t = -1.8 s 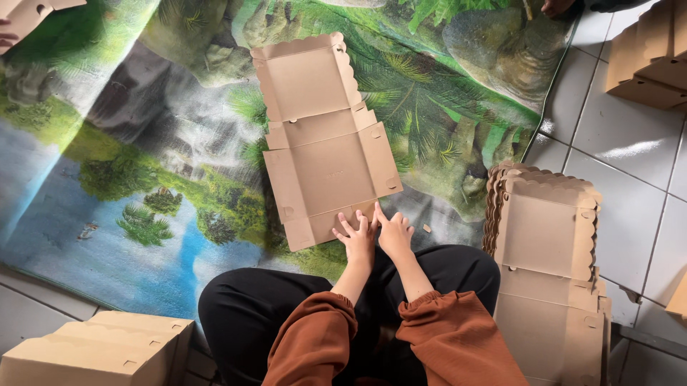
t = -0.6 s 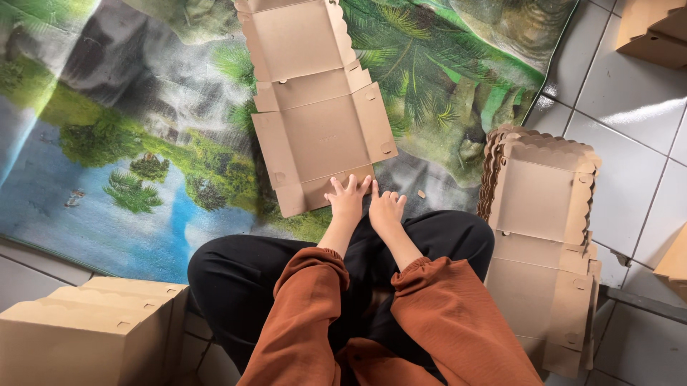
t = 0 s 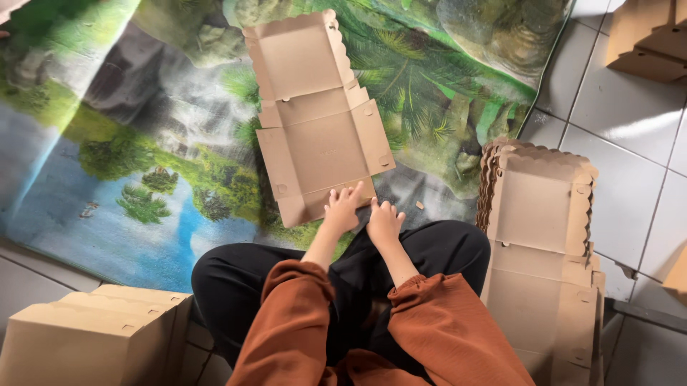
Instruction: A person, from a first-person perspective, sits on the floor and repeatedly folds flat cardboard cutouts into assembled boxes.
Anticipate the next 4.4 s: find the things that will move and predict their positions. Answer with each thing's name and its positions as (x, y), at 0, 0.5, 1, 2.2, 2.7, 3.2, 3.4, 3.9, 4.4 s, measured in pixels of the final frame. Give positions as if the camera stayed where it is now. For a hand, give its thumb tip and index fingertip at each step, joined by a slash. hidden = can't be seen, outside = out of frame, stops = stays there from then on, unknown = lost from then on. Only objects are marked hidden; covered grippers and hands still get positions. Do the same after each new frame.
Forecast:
brown cardboard box cutout with scalloped edges: (316, 118) (316, 116) (314, 116) (316, 116) (315, 116) (314, 118) (315, 116) (315, 113) (330, 132)
left hand: (350, 218)/(362, 186) (291, 226)/(286, 214) (326, 244)/(320, 215) (320, 241)/(318, 221) (318, 241)/(315, 219) (317, 220)/(317, 205) (345, 227)/(354, 215) (320, 229)/(296, 204) (329, 222)/(326, 219)
right hand: (378, 215)/(374, 200) (377, 212)/(377, 189) (372, 208)/(356, 185) (315, 217)/(304, 196) (328, 229)/(314, 213) (359, 194)/(341, 180) (384, 209)/(371, 177) (361, 198)/(348, 182) (383, 205)/(369, 205)

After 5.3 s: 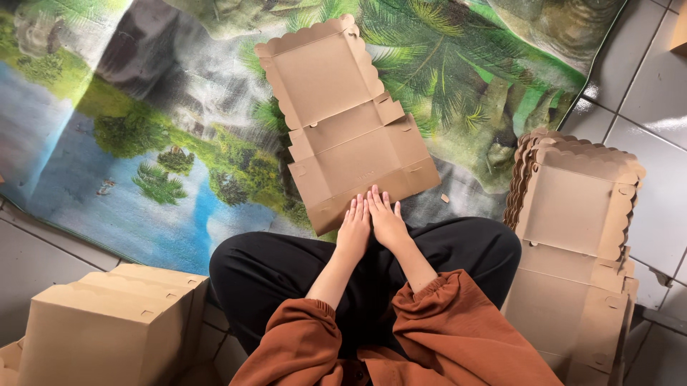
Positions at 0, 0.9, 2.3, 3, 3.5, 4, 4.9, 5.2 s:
brown cardboard box cutout with scalloped edges: (343, 127) (344, 129) (345, 132) (345, 134) (347, 131) (351, 123) (334, 164) (335, 161)
left hand: (361, 224)/(365, 201) (361, 231)/(366, 201) (366, 243)/(349, 216) (339, 222)/(333, 204) (349, 233)/(357, 230) (350, 235)/(353, 232) (337, 227)/(347, 218) (338, 233)/(339, 208)
right hand: (385, 227)/(370, 194) (385, 215)/(389, 187) (384, 220)/(383, 195) (385, 219)/(391, 195) (356, 212)/(387, 203) (411, 190)/(436, 163) (384, 198)/(385, 198) (366, 225)/(357, 208)

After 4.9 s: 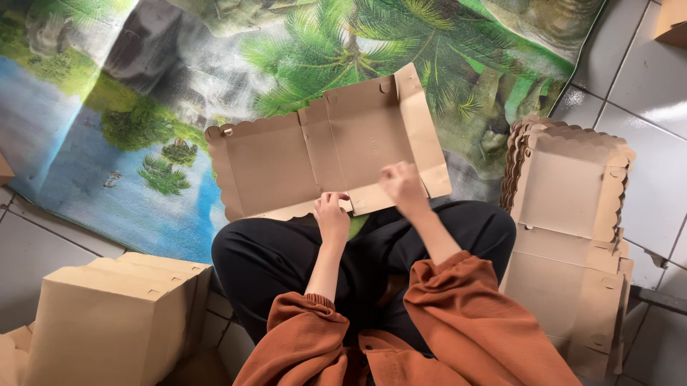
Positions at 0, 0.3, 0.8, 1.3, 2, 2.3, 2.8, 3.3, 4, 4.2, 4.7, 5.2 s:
left hand: (336, 212)/(346, 203) (338, 219)/(339, 195) (342, 212)/(343, 185) (346, 203)/(365, 182) (355, 205)/(364, 184) (352, 209)/(362, 183) (348, 210)/(360, 183) (349, 211)/(360, 183) (350, 209)/(361, 187) (351, 208)/(356, 185) (348, 210)/(351, 185) (309, 207)/(311, 197)
right hand: (382, 182)/(382, 182) (365, 211)/(356, 194) (373, 183)/(381, 158) (368, 175)/(390, 163) (374, 210)/(363, 177) (378, 199)/(369, 170) (392, 188)/(404, 161) (394, 191)/(404, 159) (369, 210)/(362, 177) (368, 213)/(356, 180) (368, 212)/(356, 185) (363, 216)/(355, 214)

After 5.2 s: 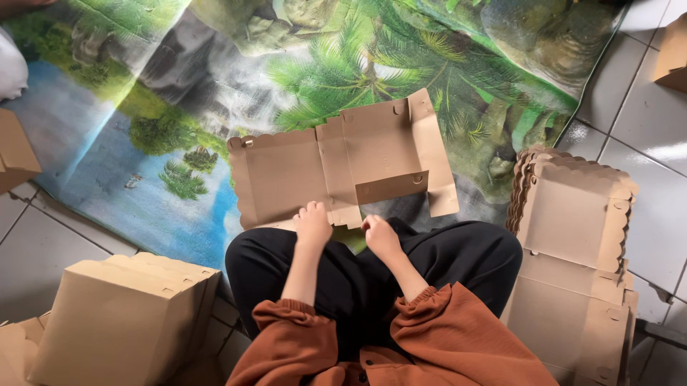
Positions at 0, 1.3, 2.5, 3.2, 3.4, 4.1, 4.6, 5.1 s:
brown cardboard box cutout with scalloped edges: (343, 164) (342, 160) (418, 137) stops
left hand: (319, 220)/(321, 210) (327, 222)/(335, 204) (329, 213)/(332, 199) (331, 217)/(334, 202) (335, 213)/(339, 193) (341, 215)/(347, 188) (342, 217)/(346, 188) (341, 205)/(346, 184)
right hand: (370, 231)/(363, 228) (353, 229)/(338, 201) (394, 205)/(382, 193) (377, 225)/(354, 197) (374, 215)/(352, 189) (383, 206)/(361, 186) (406, 205)/(386, 181) (404, 197)/(391, 180)

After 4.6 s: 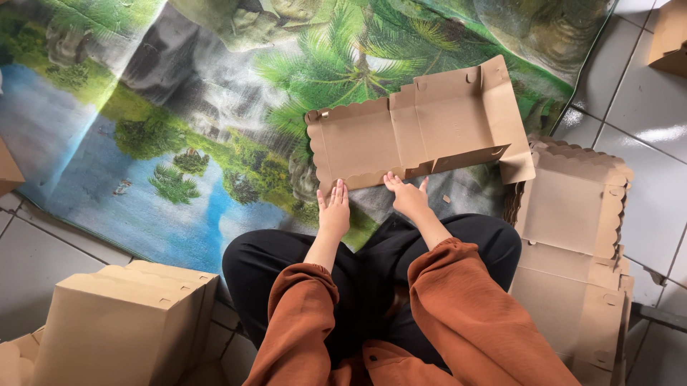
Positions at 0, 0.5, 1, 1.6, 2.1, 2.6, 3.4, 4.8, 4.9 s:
brown cardboard box cutout with scalloped edges: (414, 127) (415, 131) (417, 134) (374, 132) (347, 114) stops
left hand: (341, 216)/(344, 186) (340, 203)/(343, 182) (351, 206)/(351, 209) (359, 227)/(362, 229) (369, 218)/(375, 205) (364, 227)/(374, 208) (371, 224)/(383, 213) stops
right hand: (405, 201)/(384, 177) (403, 193)/(389, 176) (358, 205)/(367, 205) (367, 215)/(377, 200) (399, 174)/(399, 177) (399, 215)/(401, 200) (401, 223)/(394, 203) (397, 227)/(391, 211) (395, 227)/(391, 209)

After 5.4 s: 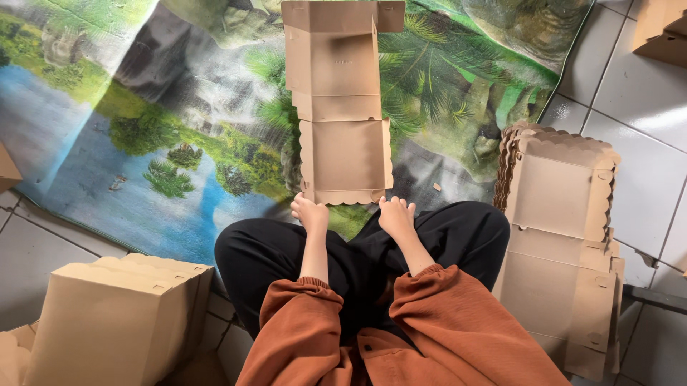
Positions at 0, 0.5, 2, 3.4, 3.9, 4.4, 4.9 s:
brown cardboard box cutout with scalloped edges: (341, 104) (340, 102) (342, 106) (336, 106) (335, 105) (333, 109) (318, 149)
left hand: (317, 210)/(302, 194) (324, 209)/(320, 193) (375, 215)/(377, 191) (359, 206)/(340, 189) (336, 201)/(332, 199) (383, 211)/(387, 202) (336, 200)/(343, 182)
right hand: (386, 206)/(382, 203) (384, 204)/(381, 203) (380, 186)/(388, 179) (384, 210)/(379, 177) (360, 200)/(365, 204) (380, 189)/(389, 173) (425, 161)/(437, 152)

